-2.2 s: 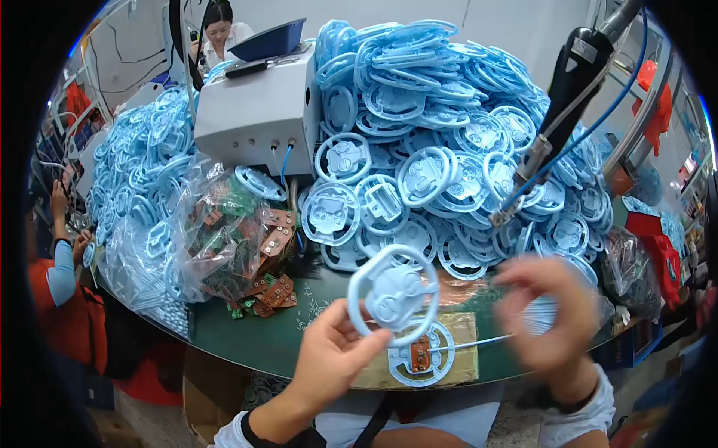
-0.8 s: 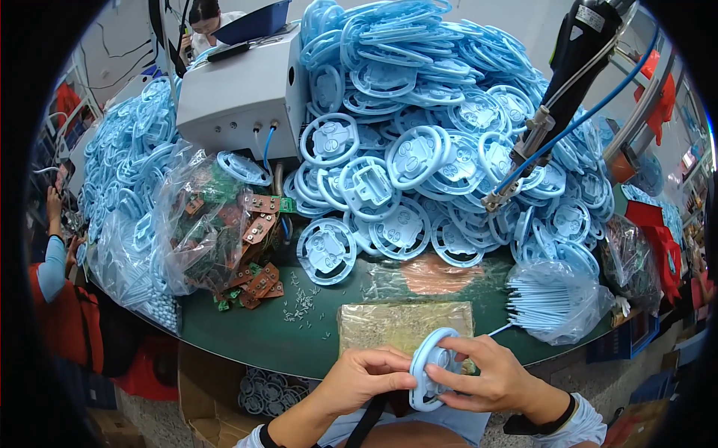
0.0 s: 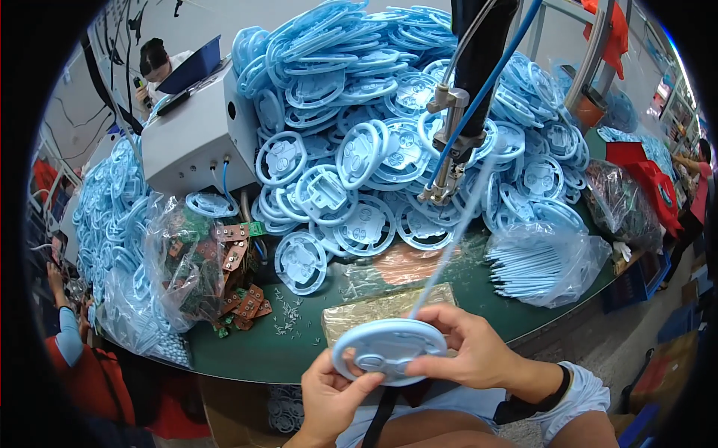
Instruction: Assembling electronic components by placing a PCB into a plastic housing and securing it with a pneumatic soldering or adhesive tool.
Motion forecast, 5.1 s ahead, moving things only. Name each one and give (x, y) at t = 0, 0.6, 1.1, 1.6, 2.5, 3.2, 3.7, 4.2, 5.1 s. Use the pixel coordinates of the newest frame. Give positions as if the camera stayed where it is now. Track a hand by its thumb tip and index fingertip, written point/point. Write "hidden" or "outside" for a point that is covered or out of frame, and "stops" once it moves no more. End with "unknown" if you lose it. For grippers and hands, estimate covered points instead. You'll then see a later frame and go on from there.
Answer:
light blue wheel-shaped front cover: (388, 354) (380, 361) (391, 344) (392, 336) (397, 336) (403, 334) (401, 332) (397, 334) (383, 344)
light blue wheel housing with circuit board and antenna: (388, 346) (380, 352) (391, 340) (392, 334) (394, 335) (399, 333) (396, 332) (392, 334) (380, 343)
black pneumatic screwdriver with blue hose: (473, 73) (473, 73) (473, 73) (473, 73) (458, 341) (399, 372) (349, 392) (419, 372) (537, 313)
left hand: (381, 375)/(362, 359) (370, 376)/(346, 369) (386, 356)/(378, 330) (400, 376)/(403, 319) (395, 368)/(400, 310) (396, 367)/(397, 308) (402, 364)/(407, 305) (398, 365)/(403, 306) (389, 374)/(408, 330)
right hand: (407, 375)/(403, 331) (410, 365)/(402, 332) (411, 343)/(399, 319) (427, 356)/(417, 340) (529, 326)/(512, 226) unknown

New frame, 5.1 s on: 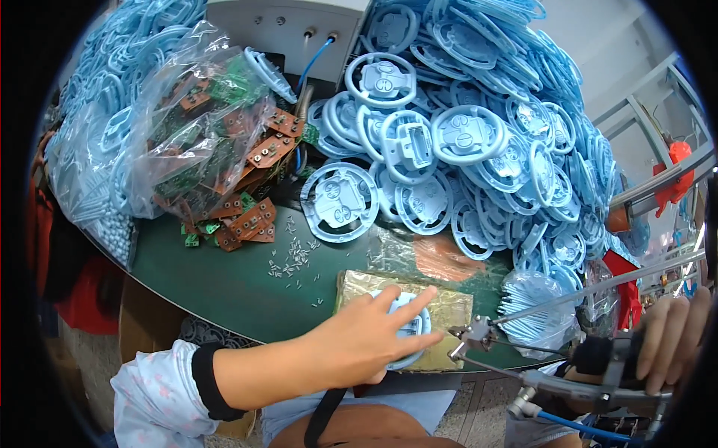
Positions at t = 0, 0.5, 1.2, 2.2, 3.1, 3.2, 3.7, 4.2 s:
black pneumatic screwdriver with blue hose: (615, 358) (570, 320) (601, 307) (565, 344) (623, 312) (631, 323) (668, 266) (657, 184)
small brown circuit board: hidden hidden hidden hidden hidden hidden (247, 229) (300, 243)
left hand: (385, 365)/(434, 328) (387, 365)/(431, 337) (380, 367)/(422, 330) (383, 350)/(392, 274) (383, 369)/(355, 345) (387, 395)/(370, 377) (240, 265)/(240, 256) (305, 265)/(299, 247)
right hand: (651, 369)/(681, 322) (640, 316)/(642, 278) (687, 308)/(679, 303) unknown

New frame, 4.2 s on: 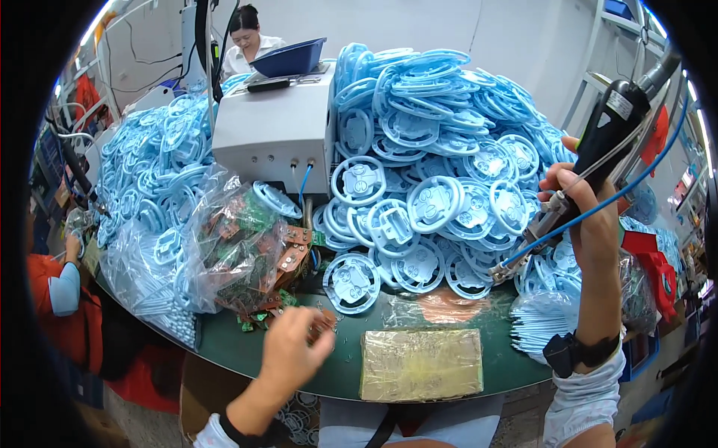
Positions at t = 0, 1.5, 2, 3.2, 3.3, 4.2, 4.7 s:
black pneumatic screwdriver with blue hose: (586, 174) (563, 161) stops
light blue wheel-shaped back housing: (393, 226) (393, 226) (283, 340) (459, 370) stops
small brown circuit board: (322, 321) (384, 365) (272, 367) hidden hidden hidden hidden
left hand: (329, 336)/(321, 324) (379, 374)/(381, 367) (264, 367)/(267, 364) (353, 427)/(351, 426) (353, 427)/(351, 425) (396, 367)/(402, 356) (390, 372)/(396, 361)
right hand: (564, 173)/(561, 142) (380, 369)/(380, 344) (297, 337)/(306, 322) (478, 373)/(478, 373) (479, 373)/(479, 373) (481, 365)/(480, 372) (482, 363)/(482, 369)

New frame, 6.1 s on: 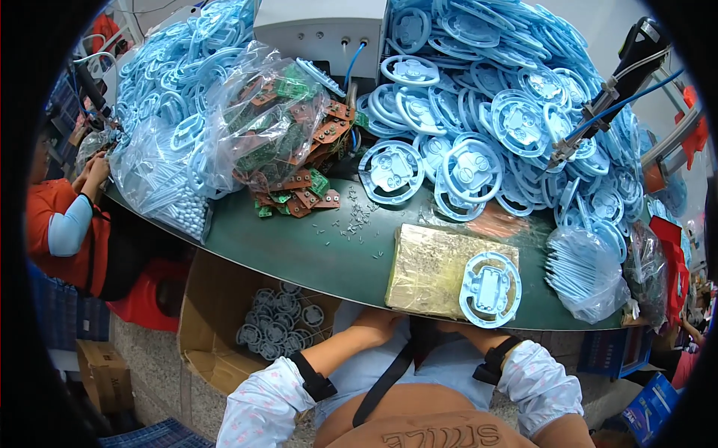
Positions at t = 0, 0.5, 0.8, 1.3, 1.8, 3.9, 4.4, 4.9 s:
left hand: (402, 319)/(405, 311) (391, 337)/(400, 328) (389, 338)/(393, 326) (382, 332)/(385, 323) (378, 332)/(380, 322) (367, 253)/(360, 261) (369, 252)/(361, 259) (364, 257)/(357, 264)

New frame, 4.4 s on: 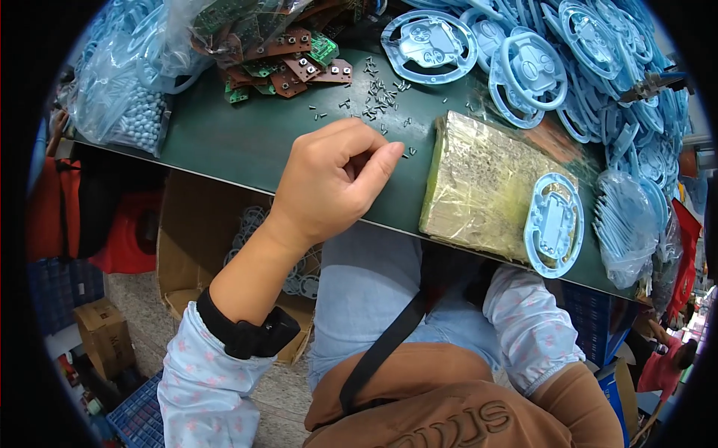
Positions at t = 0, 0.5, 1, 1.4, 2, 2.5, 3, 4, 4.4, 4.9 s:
small brown circuit board: hidden hidden hidden (517, 323) (386, 200) (358, 198) (341, 212) (509, 260) (515, 257) (531, 233)
thin light blue plastic rod: hidden hidden hidden hidden hidden hidden (576, 239) (559, 267) stops
left hand: (396, 151)/(381, 161) (386, 159)/(374, 169) (385, 156)/(373, 166) (395, 182)/(383, 189) (369, 191)/(370, 152) (349, 197)/(356, 185) (337, 224)/(336, 207) (496, 271)/(515, 260) (505, 270)/(524, 251) (517, 250)/(539, 236)

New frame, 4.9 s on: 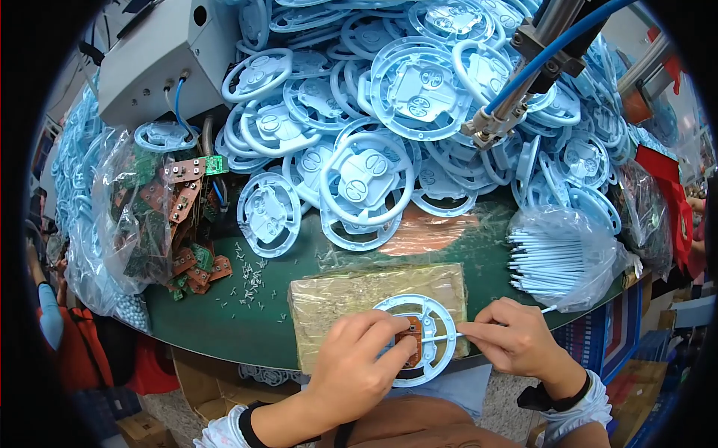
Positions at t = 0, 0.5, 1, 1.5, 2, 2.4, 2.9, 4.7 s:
black pneumatic screwdriver with blue hose: (552, 45) (552, 45) (552, 45) (592, 349) (534, 377) (525, 381) (538, 399) (479, 433)
light blue wheel-shaped back housing: (408, 340) (405, 338) (384, 336) (391, 335) (390, 332) (390, 334) (390, 346) (378, 326)
small brown circuit board: (408, 340) (402, 336) (387, 331) (397, 324) (398, 321) (397, 321) (398, 344) (385, 323)
thin light blue plastic rod: (488, 327) (483, 327) (458, 325) stops
left hand: (400, 356)/(412, 344) (406, 366)/(404, 339) (387, 365)/(408, 339) (398, 362)/(414, 336) (399, 361)/(412, 337) (400, 363)/(403, 339) (399, 394)/(388, 359) (390, 375)/(377, 336)
right hand: (476, 338)/(463, 330) (469, 340)/(458, 331) (625, 124)/(633, 76) unknown

